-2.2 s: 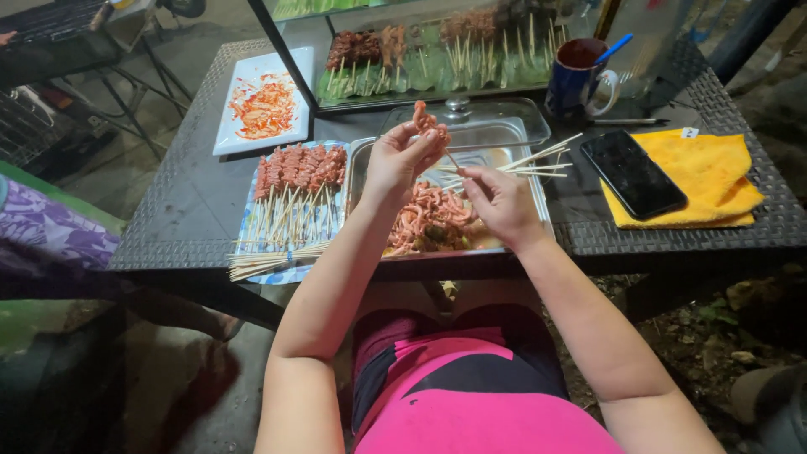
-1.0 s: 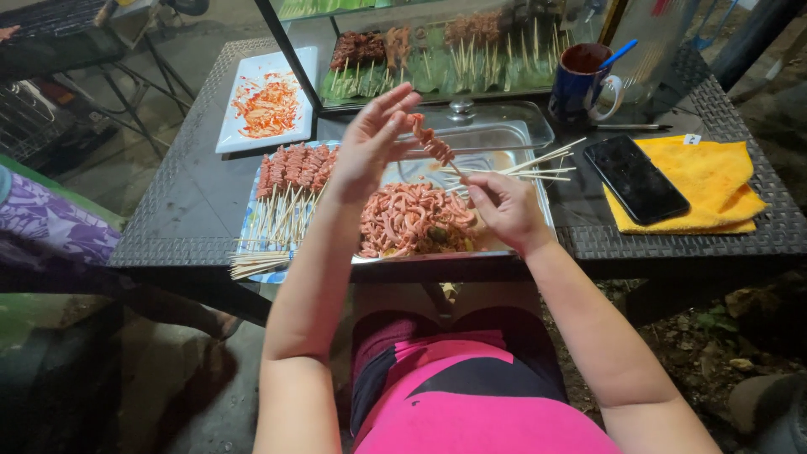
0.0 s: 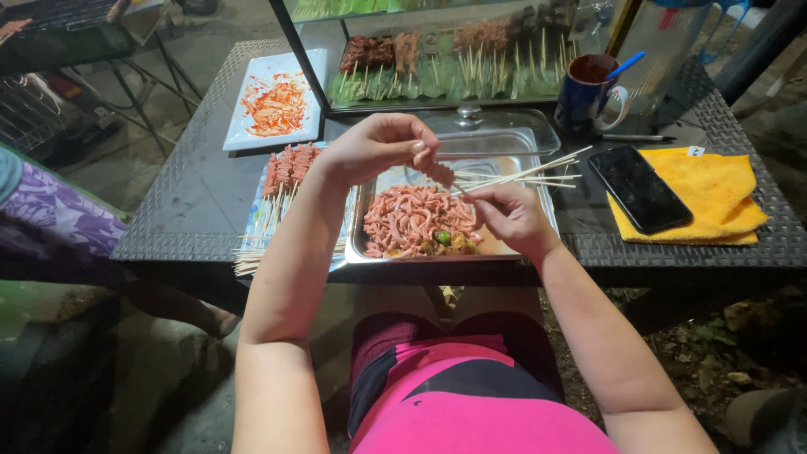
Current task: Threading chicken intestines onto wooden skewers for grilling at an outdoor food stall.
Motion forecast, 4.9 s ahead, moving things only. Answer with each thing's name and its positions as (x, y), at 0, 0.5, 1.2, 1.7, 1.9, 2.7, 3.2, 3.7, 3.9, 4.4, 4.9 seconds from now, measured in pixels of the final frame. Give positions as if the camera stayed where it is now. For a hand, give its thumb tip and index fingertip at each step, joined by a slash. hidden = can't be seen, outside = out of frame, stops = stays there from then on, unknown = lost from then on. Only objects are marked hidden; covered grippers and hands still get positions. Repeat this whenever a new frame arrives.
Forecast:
wooden skewer with chicken intestines: (440, 174) (439, 166) (444, 162) (436, 164) (434, 167) (442, 160) (451, 158) (455, 155) (455, 155) (460, 160) (459, 162)
left hand: (428, 148)/(439, 143) (415, 152)/(421, 139) (418, 155)/(433, 142) (403, 142)/(405, 131) (402, 142)/(405, 131) (421, 131)/(430, 125) (439, 135)/(446, 129) (466, 162)/(460, 137) (468, 163)/(462, 140) (461, 147)/(456, 134) (447, 142)/(452, 130)
right hand: (476, 202)/(465, 197) (478, 202)/(466, 195) (480, 199)/(466, 192) (474, 196)/(460, 190) (471, 199)/(459, 191) (472, 192)/(461, 186) (476, 188)/(468, 186) (477, 186)/(470, 189) (479, 187)/(472, 187) (481, 188)/(471, 179) (481, 187)/(473, 180)

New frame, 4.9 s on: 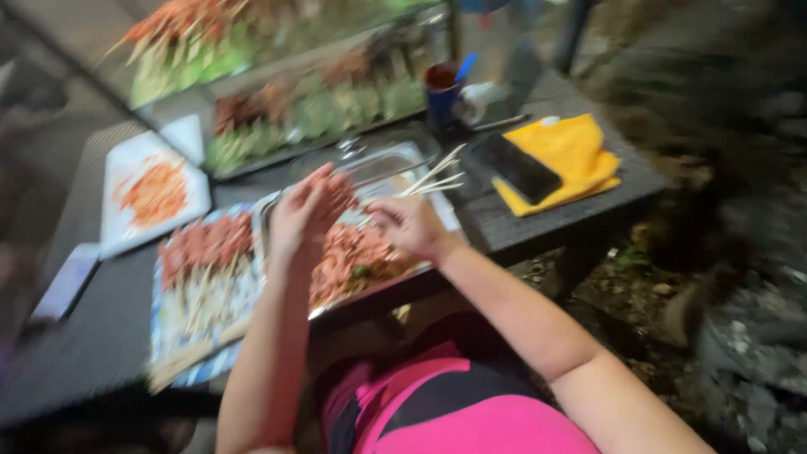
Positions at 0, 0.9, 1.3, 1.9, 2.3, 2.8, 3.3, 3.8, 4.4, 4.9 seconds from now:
wooden skewer with chicken intestines: (344, 197) (343, 187) (345, 191) (343, 194) (359, 175) (362, 175) (336, 210) (335, 209) (333, 210) (330, 222)
strip of raw chicken intestine: hidden hidden hidden hidden (310, 206) (303, 227) (289, 220) (297, 205) (292, 201) (297, 218)
left hand: (324, 183)/(328, 168) (350, 186)/(344, 174) (339, 181)/(335, 169) (315, 176)/(318, 163) (325, 214)/(322, 199) (308, 220)/(308, 214) (292, 198)/(290, 189) (299, 200)/(294, 189) (286, 203)/(275, 190) (296, 217)/(297, 203)
right hand: (374, 213)/(363, 210) (375, 211)/(364, 208) (375, 213)/(362, 210) (373, 213)/(368, 217) (385, 197)/(378, 200) (386, 195)/(379, 196) (373, 222)/(360, 219) (374, 221)/(362, 219) (373, 222)/(361, 220) (368, 229)/(356, 227)

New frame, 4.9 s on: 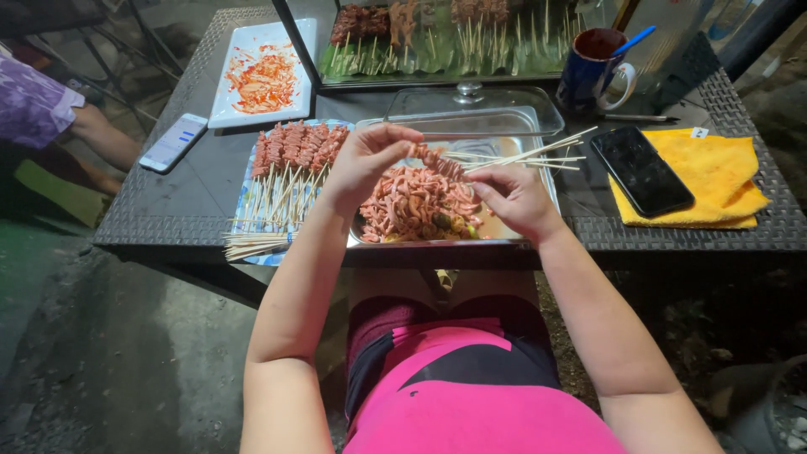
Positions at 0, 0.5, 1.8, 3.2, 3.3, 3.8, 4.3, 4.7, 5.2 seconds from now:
left hand: (413, 148)/(419, 134) (406, 140)/(407, 130) (403, 149)/(404, 134) (407, 145)/(410, 136) (406, 143)/(411, 133) (447, 159)/(437, 135) (459, 167)/(447, 138) (456, 182)/(441, 147) (410, 204)/(407, 188)

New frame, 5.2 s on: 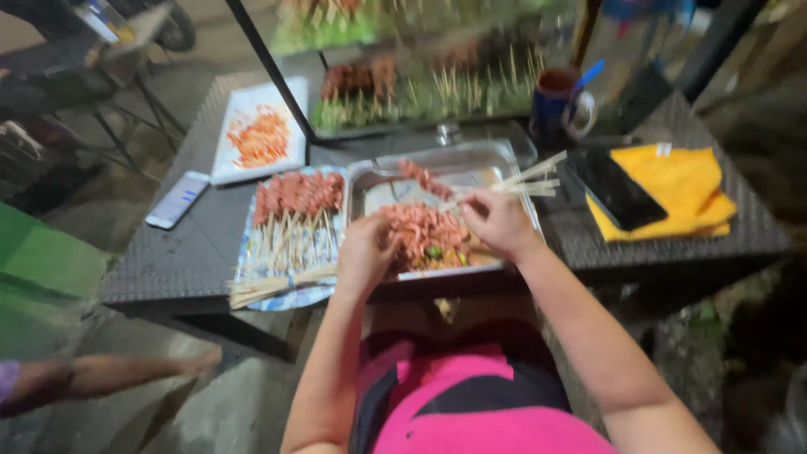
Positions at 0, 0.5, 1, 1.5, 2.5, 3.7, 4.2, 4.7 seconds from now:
wooden skewer with chicken intestines: (432, 185) (427, 210) (426, 216) (425, 216) (400, 191) (399, 191) (402, 200) (402, 197)
left hand: (403, 237)/(398, 223) (408, 237)/(402, 227) (407, 237)/(402, 225) (406, 236)/(402, 223) (389, 202)/(389, 185) (409, 195)/(402, 173) (374, 179)/(382, 168) (403, 191)/(397, 172)
right hand: (464, 209)/(460, 207) (461, 221)/(456, 219) (460, 222)/(456, 223) (460, 222)/(455, 221) (439, 217)/(429, 212) (432, 221)/(425, 217) stops

